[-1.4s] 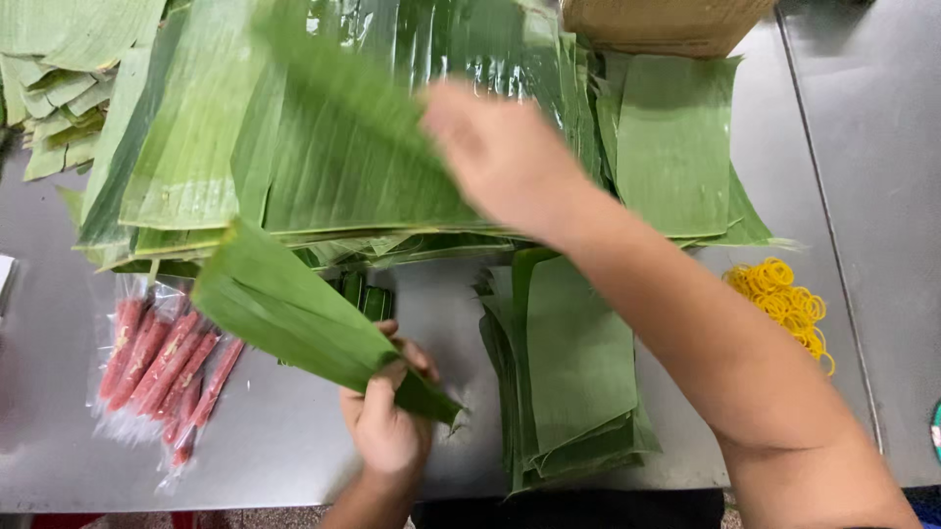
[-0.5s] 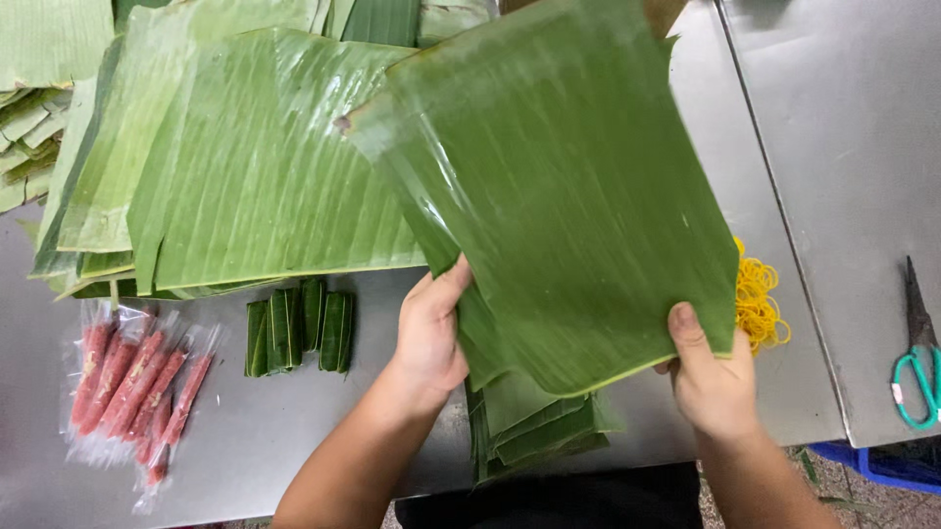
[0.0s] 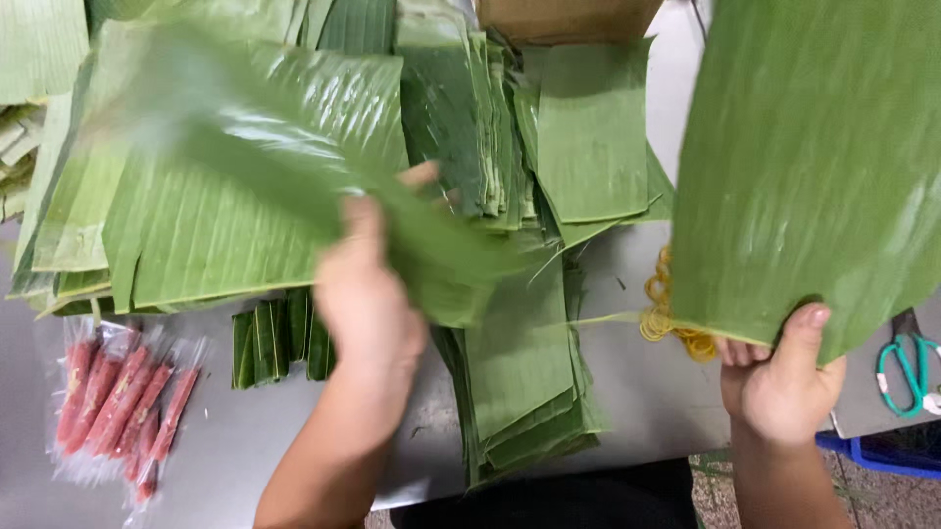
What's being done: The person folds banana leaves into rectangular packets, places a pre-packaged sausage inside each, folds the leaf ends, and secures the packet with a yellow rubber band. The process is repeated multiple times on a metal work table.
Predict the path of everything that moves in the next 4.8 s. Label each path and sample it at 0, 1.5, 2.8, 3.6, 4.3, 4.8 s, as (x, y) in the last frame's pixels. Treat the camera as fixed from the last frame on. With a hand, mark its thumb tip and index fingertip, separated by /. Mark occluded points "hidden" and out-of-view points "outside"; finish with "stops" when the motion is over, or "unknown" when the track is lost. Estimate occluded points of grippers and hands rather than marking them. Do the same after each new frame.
narrow banana leaf strip: (346, 228) hidden (471, 320) (540, 386) (540, 326) (514, 331)
broad glossy banana leaf: (809, 162) (603, 166) (595, 137) (583, 136) stops
plastic-wrapped pink sausage: (174, 413) (174, 413) (174, 413) (174, 413) (174, 413) (185, 392)
left hand: (346, 204)/(389, 180) (551, 46)/(503, 41) (478, 369)/(476, 337) (531, 358)/(547, 347) (519, 440)/(515, 392) (193, 412)/(169, 413)

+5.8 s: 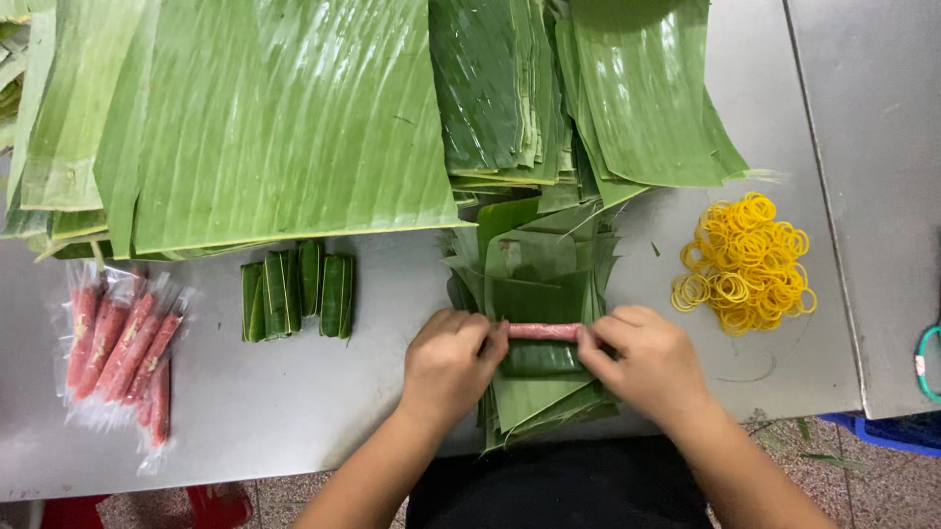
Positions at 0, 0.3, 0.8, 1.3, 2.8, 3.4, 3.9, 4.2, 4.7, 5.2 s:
banana leaf outer wrapper: (535, 388) (535, 388) (535, 388) (535, 388) (563, 308) (567, 296) (563, 280) (588, 325) (591, 325) (604, 349)
left hand: (503, 328)/(487, 337) (527, 380)/(516, 334) (533, 351)/(526, 333) (521, 323)/(516, 303) (531, 359)/(533, 333) (529, 312)/(528, 290) (532, 294)/(532, 235) (565, 354)/(572, 297) (565, 355)/(565, 287) (569, 395)/(565, 293)
right hand: (585, 335)/(599, 341) (570, 351)/(566, 331) (560, 364)/(555, 323) (554, 327)/(550, 299) (556, 355)/(554, 321) (557, 316)/(553, 283) (555, 298)/(556, 252) (588, 322)/(575, 263) (569, 397)/(554, 331) (573, 403)/(559, 322)

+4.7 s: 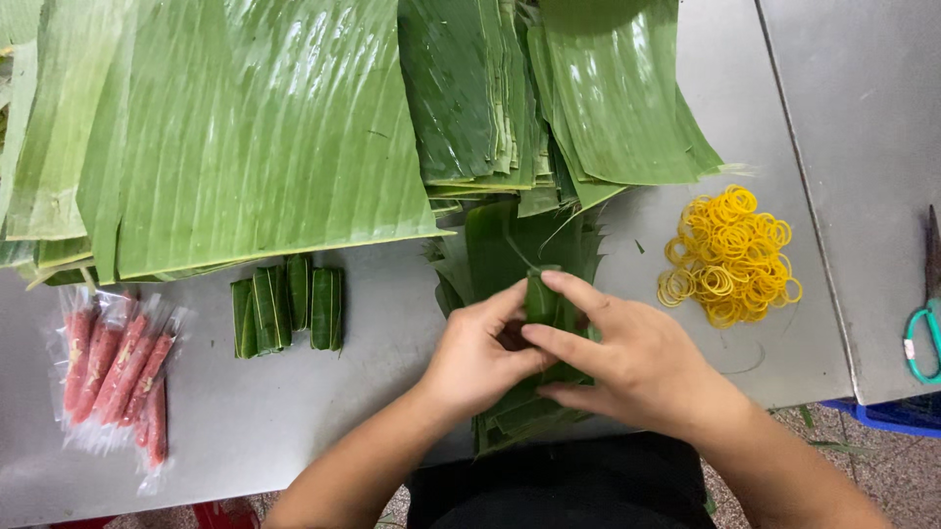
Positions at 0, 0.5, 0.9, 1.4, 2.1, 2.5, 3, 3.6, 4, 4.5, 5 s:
banana leaf outer wrapper: (547, 316) (547, 332) (560, 375) (561, 341) (603, 394) (598, 374) (610, 390) (581, 349) (533, 307) (516, 313) (581, 318)
yellow rubber band: hidden hidden hidden hidden hidden hidden (798, 277) (589, 347) (539, 342) (530, 337) (569, 322)
left hand: (552, 352)/(550, 284) (553, 390)/(548, 290) (541, 393)/(575, 329) (561, 408)/(555, 289) (575, 432)/(600, 324) (571, 424)/(575, 312) (581, 441)/(583, 324) (560, 421)/(586, 295) (541, 366)/(506, 256) (541, 347)/(476, 253) (582, 373)/(570, 249)
right hand: (556, 393)/(536, 328) (555, 397)/(539, 319) (562, 403)/(549, 379) (601, 353)/(587, 307) (610, 325)/(588, 326) (722, 278)/(727, 261) (802, 274)/(808, 273) (619, 320)/(602, 322) (579, 419)/(581, 411) (651, 409)/(604, 376) (603, 369)/(562, 324)

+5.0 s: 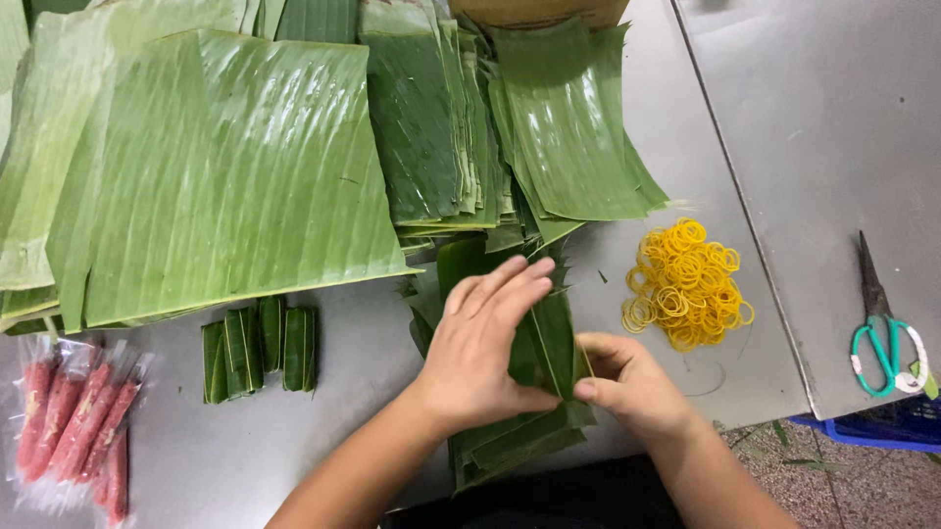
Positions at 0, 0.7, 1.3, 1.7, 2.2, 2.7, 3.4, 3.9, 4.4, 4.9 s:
banana leaf outer wrapper: (553, 345) (455, 426) (278, 353) stops
yellow rubber band: (545, 350) (462, 427) hidden hidden hidden hidden hidden hidden hidden hidden
rectangular banana leaf piece: (507, 345) (502, 316) (570, 343) (546, 354) (508, 364) (458, 323) stops
large ribbed banana leaf: (228, 176) (228, 176) (228, 176) (228, 176) (228, 176) (228, 176) (123, 190) (598, 150) (612, 236) (848, 206)
left hand: (560, 398)/(542, 281) (444, 498)/(460, 353) (407, 401)/(414, 356) (476, 365)/(454, 299) (492, 367)/(454, 295) (410, 347)/(387, 313) (56, 306)/(89, 241) (521, 362)/(470, 273) (498, 275)/(522, 268) (355, 245)/(383, 220)
right hand: (580, 394)/(541, 352) (523, 408)/(512, 369) (612, 396)/(629, 361) (605, 439)/(616, 399) (592, 282)/(589, 262) (572, 278)/(566, 258) (538, 453)/(488, 416) (600, 323)/(616, 253) (651, 323)/(639, 289) (799, 299)/(795, 257)

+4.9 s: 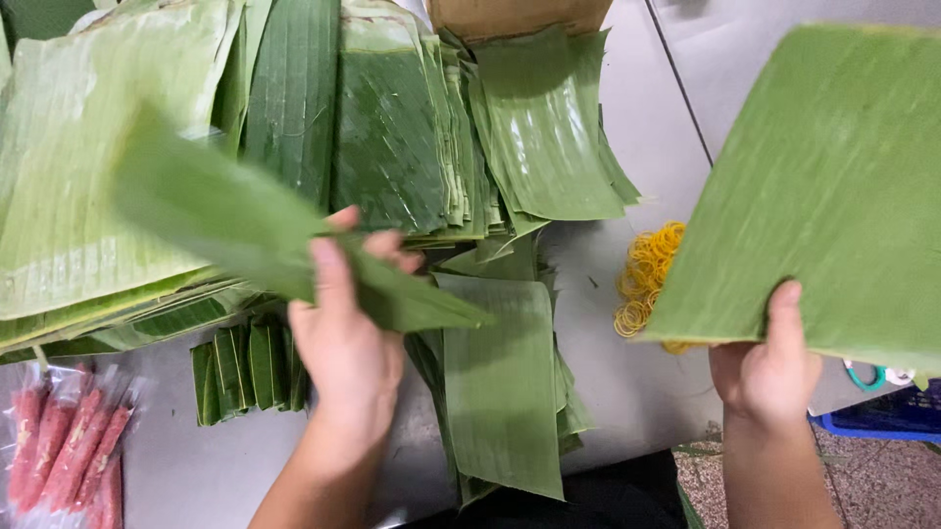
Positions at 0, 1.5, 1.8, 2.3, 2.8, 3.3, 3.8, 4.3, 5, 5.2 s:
large ribbed banana leaf: (809, 198) (476, 367) stops
torn banana leaf strip: (279, 235) (447, 343) (371, 334) (235, 299) (628, 391) (507, 414) (536, 430) (510, 343) (479, 362) (477, 363)
left hand: (328, 256)/(357, 230) (378, 357)/(389, 312) (415, 348)/(437, 312) (262, 301)/(294, 275) (551, 426)/(577, 393) (509, 379)/(531, 371) (523, 456)/(526, 435) (505, 492)/(506, 419) (97, 435)/(85, 411) (78, 438)/(56, 403)
right hand: (771, 291)/(766, 250) (563, 419)/(546, 461) (507, 429)/(504, 438) (690, 479)/(734, 474) (645, 400)/(631, 367) (537, 501)/(521, 416) (548, 420)/(555, 399) (565, 399)/(536, 361) (498, 424)/(470, 388) (500, 426)/(472, 390)

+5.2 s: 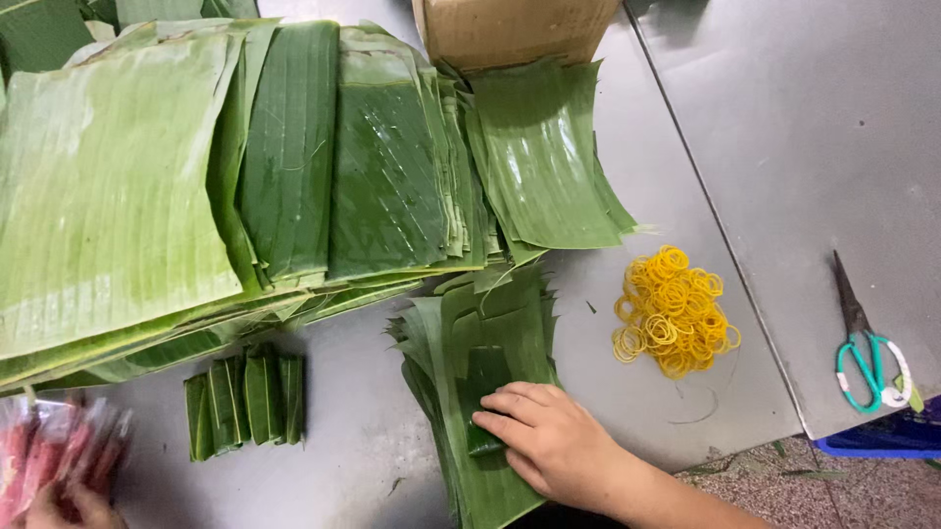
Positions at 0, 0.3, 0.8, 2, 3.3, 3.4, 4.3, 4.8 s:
pink sausage stick: (106, 458) (106, 458) (107, 461) (158, 414) (164, 392) (132, 400) (276, 407) (384, 413)
clear plastic wrapper: hidden hidden hidden (122, 429) (535, 365) (536, 360) (529, 368) (461, 419)
left hand: (72, 477)/(50, 441) (94, 493)/(54, 456) (95, 484)/(74, 475) (161, 448)/(147, 464) (172, 402)/(143, 409) (129, 411)/(126, 421) (159, 367)/(149, 362) (400, 432)/(398, 385)
right hand: (513, 453)/(484, 417) (508, 447)/(478, 411) (507, 446)/(479, 411) (506, 461)/(484, 408) (537, 382)/(513, 384) (542, 379)/(516, 377) (580, 346)/(562, 338) (516, 422)/(480, 389)

